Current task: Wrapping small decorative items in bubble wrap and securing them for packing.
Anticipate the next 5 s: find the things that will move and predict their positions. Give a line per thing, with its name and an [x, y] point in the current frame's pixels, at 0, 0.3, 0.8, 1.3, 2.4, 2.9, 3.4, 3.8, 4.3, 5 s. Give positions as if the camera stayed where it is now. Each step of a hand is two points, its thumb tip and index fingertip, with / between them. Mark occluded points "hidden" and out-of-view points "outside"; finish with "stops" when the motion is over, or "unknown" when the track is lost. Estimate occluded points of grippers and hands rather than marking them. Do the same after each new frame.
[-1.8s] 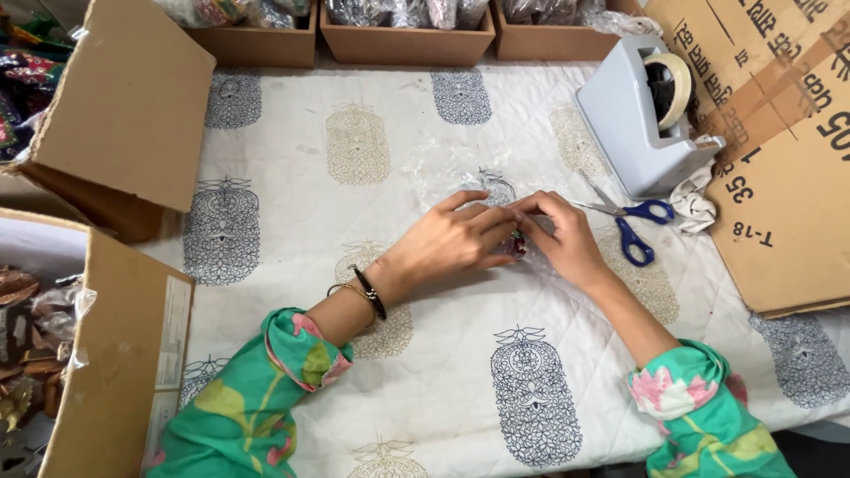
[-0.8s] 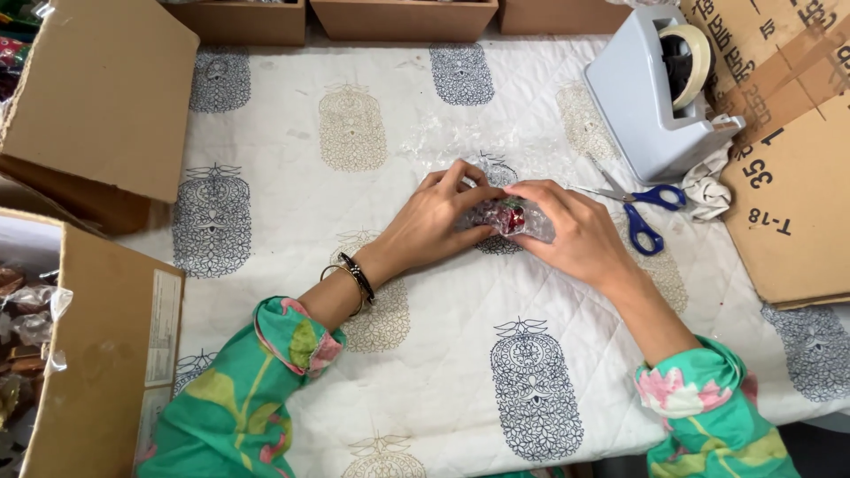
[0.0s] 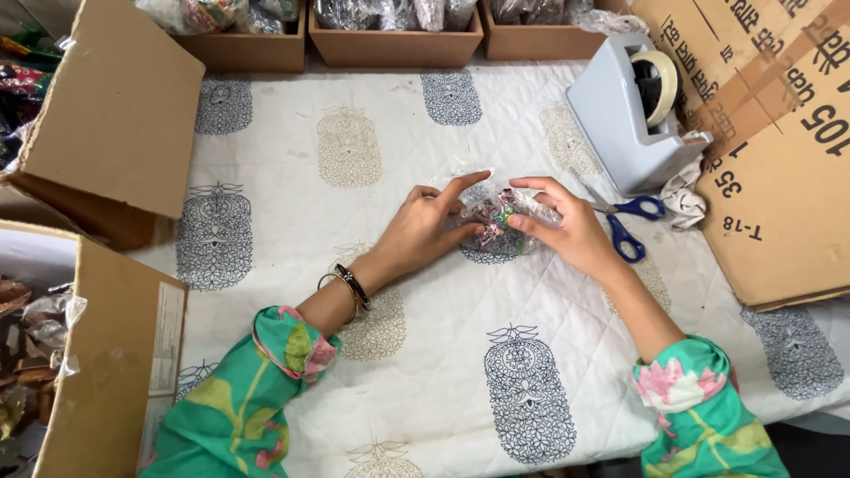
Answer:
small red and green ornament: [497, 228] [494, 226] [490, 224] [490, 235] [492, 245] [492, 245] [474, 250] [471, 251] [489, 258] [492, 244]
clear bubble wrap sheet: [499, 215] [492, 215] [472, 213] [494, 226] [481, 246] [461, 247] [446, 252] [445, 249] [489, 252] [458, 241]
left hand: [482, 235]/[484, 172] [460, 250]/[471, 186] [429, 172]/[411, 156] [486, 248]/[501, 195] [435, 266]/[451, 202] [401, 203]/[386, 160] [441, 210]/[433, 203] [442, 188]/[428, 171] [482, 235]/[491, 211] [497, 272]/[524, 252]
right hand: [511, 223]/[514, 186] [514, 224]/[512, 194] [509, 243]/[518, 203] [519, 246]/[515, 221] [517, 225]/[517, 223] [524, 218]/[528, 183] [483, 269]/[478, 228] [484, 272]/[475, 231] [498, 254]/[491, 227] [511, 249]/[493, 227]

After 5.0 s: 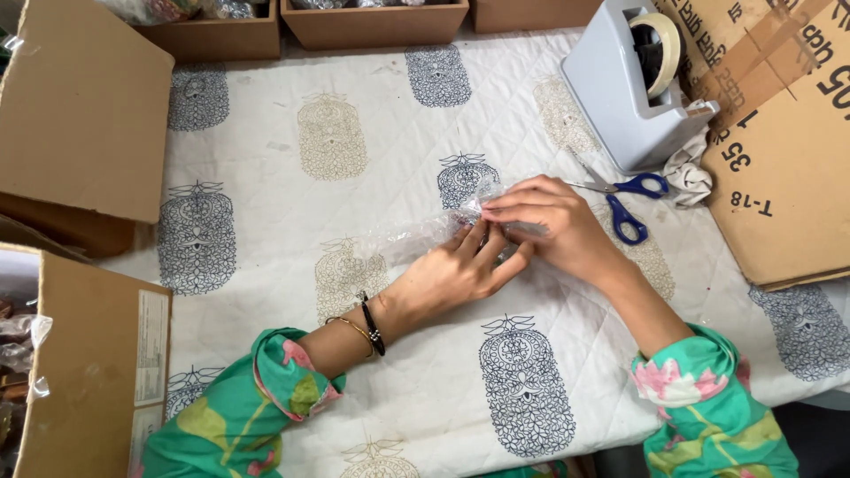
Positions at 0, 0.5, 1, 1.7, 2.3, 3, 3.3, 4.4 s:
small red and green ornament: [486, 231] hidden hidden [510, 178] [496, 203] [517, 225] [496, 247] [496, 220]
clear bubble wrap sheet: [452, 228] [448, 229] [450, 222] [495, 180] [486, 202] [495, 214] [479, 235] [482, 193]
left hand: [493, 259]/[521, 238] [494, 267]/[506, 255] [479, 246]/[503, 225] [496, 208]/[469, 153] [466, 179]/[475, 187] [493, 211]/[516, 226] [489, 214]/[491, 219] [474, 191]/[406, 110]
right hand: [508, 235]/[488, 211] [525, 235]/[493, 202] [508, 240]/[492, 199] [529, 193]/[528, 178] [512, 221]/[508, 200] [524, 245]/[523, 215] [506, 265]/[495, 237] [497, 237]/[500, 192]

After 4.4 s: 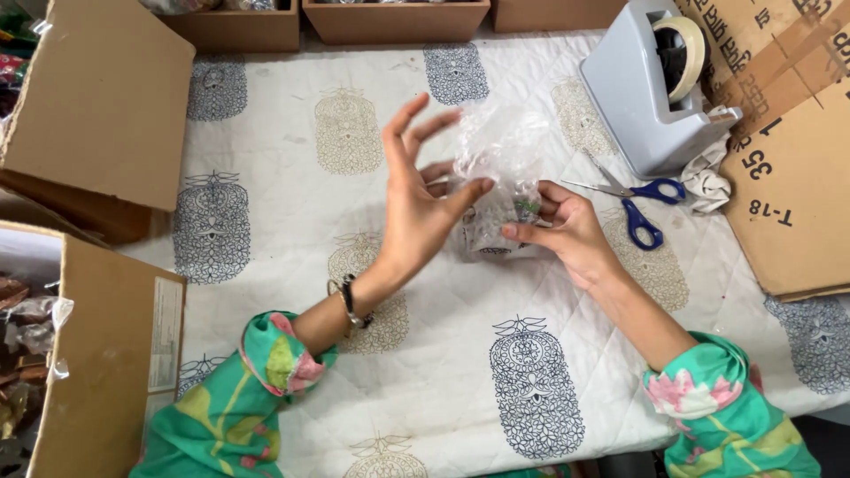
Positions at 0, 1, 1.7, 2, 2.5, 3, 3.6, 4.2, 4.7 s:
small red and green ornament: [510, 216] [483, 197] [509, 208] [511, 208] [508, 218] [524, 201] [543, 181] [513, 219] [509, 219]
clear bubble wrap sheet: [497, 189] [479, 184] [514, 211] [510, 191] [493, 210] [525, 247] [544, 195] [519, 230] [487, 203]
left hand: [488, 187]/[424, 103] [473, 196]/[470, 183] [510, 235]/[511, 187] [491, 183]/[481, 149] [469, 188]/[463, 208] [521, 223]/[512, 227] [481, 176]/[481, 156] [515, 261]/[496, 149] [443, 170]/[449, 147]
right hand: [509, 234]/[514, 189] [507, 225]/[504, 208] [532, 226]/[516, 205] [522, 210]/[533, 176] [511, 223]/[508, 199] [525, 218]/[516, 188] [578, 173]/[579, 154] [530, 207]/[526, 187] [519, 216]/[525, 184]

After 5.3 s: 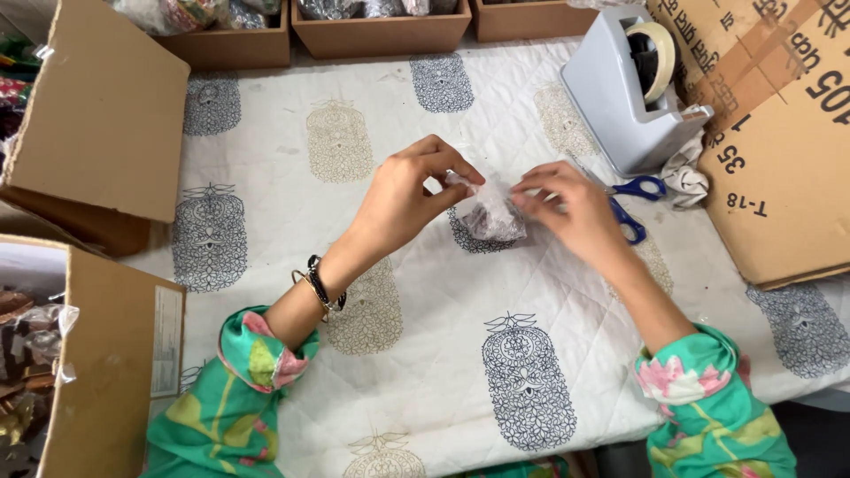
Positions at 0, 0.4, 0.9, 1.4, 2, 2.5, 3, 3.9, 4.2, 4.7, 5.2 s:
clear bubble wrap sheet: [490, 212] [492, 224] [497, 213] [494, 214] [480, 218] [474, 218] [469, 215] [467, 213] [470, 205] [468, 205] [459, 231]
blue-handled scissors: [620, 195] [612, 205] [636, 238] [557, 234] [548, 232] [548, 226] [553, 222] [537, 206] [563, 190] [530, 178] [585, 215]
left hand: [468, 192]/[477, 179] [482, 215]/[491, 194] [501, 185]/[506, 167] [505, 184]/[502, 166] [508, 180]/[505, 163] [517, 176]/[509, 158] [520, 156]/[511, 141] [525, 133]/[507, 113] [508, 103]/[484, 89] [513, 113]/[495, 99] [498, 112]/[478, 90]
right hand: [526, 199]/[524, 186] [620, 236]/[631, 196] [644, 273]/[683, 246] [558, 280]/[599, 234] [556, 266]/[589, 245] [558, 264]/[596, 232] [550, 262]/[596, 226] [544, 236]/[583, 217] [561, 232]/[606, 191] [552, 210]/[577, 193] [619, 235]/[630, 215]

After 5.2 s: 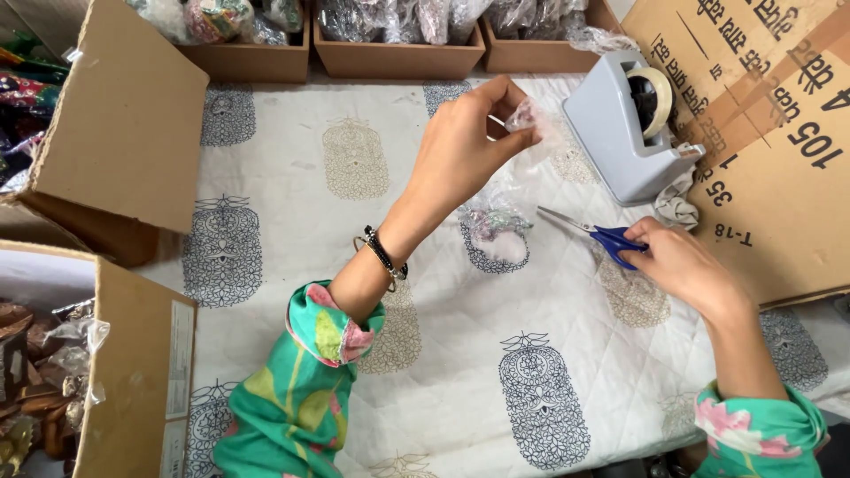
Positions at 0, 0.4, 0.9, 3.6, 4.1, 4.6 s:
blue-handled scissors: [596, 234] [613, 207] hidden [614, 214] stops
small scrap of bubble wrap: [529, 126] [531, 133] [561, 143] hidden hidden hidden
left hand: [534, 133]/[517, 112] [534, 143]/[534, 124] [557, 156]/[536, 117] [543, 155]/[546, 131] [468, 193]/[484, 176] [495, 176]/[494, 174]
right hand: [624, 254]/[634, 236] [622, 245]/[649, 229] [585, 191]/[584, 158] unknown

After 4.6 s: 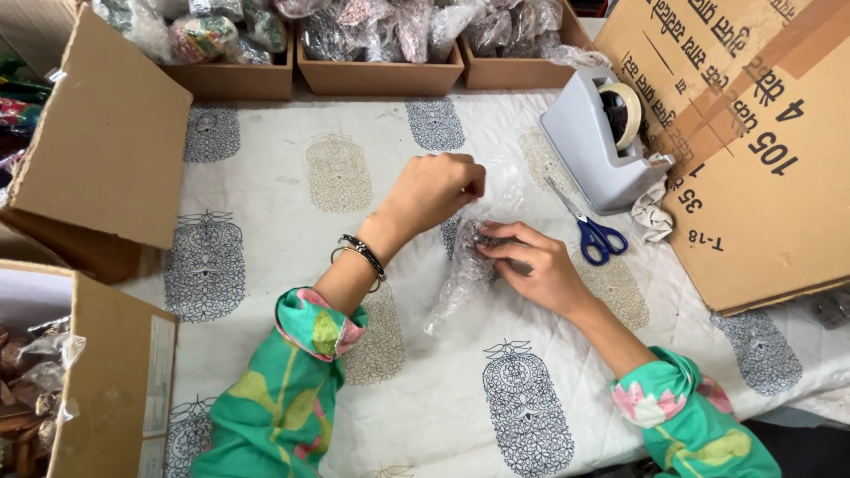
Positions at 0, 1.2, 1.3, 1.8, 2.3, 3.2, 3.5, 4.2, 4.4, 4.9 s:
small red and green ornament: [475, 247] [477, 248] [478, 247] [489, 238] [489, 242] [495, 243] [490, 239] [499, 233] [497, 213] [495, 220]
clear bubble wrap sheet: [471, 255] [462, 257] [467, 256] [486, 242] [482, 255] [484, 265] [484, 258] [494, 263] [503, 248] [519, 245]
left hand: [471, 193]/[471, 192] [486, 217]/[471, 191] [487, 219]/[476, 205] [487, 210]/[486, 204] [483, 209]/[487, 199] [481, 231]/[508, 224] [496, 198]/[506, 203] [497, 253]/[495, 197] [501, 233]/[486, 185] [505, 233]/[505, 192]
right hand: [496, 260]/[483, 251] [499, 259]/[490, 238] [498, 260]/[490, 241] [519, 228]/[548, 183] [501, 240]/[510, 223] [519, 231]/[518, 221] [514, 233]/[517, 226] [520, 226]/[525, 205] [506, 235]/[531, 187] [519, 230]/[539, 181]

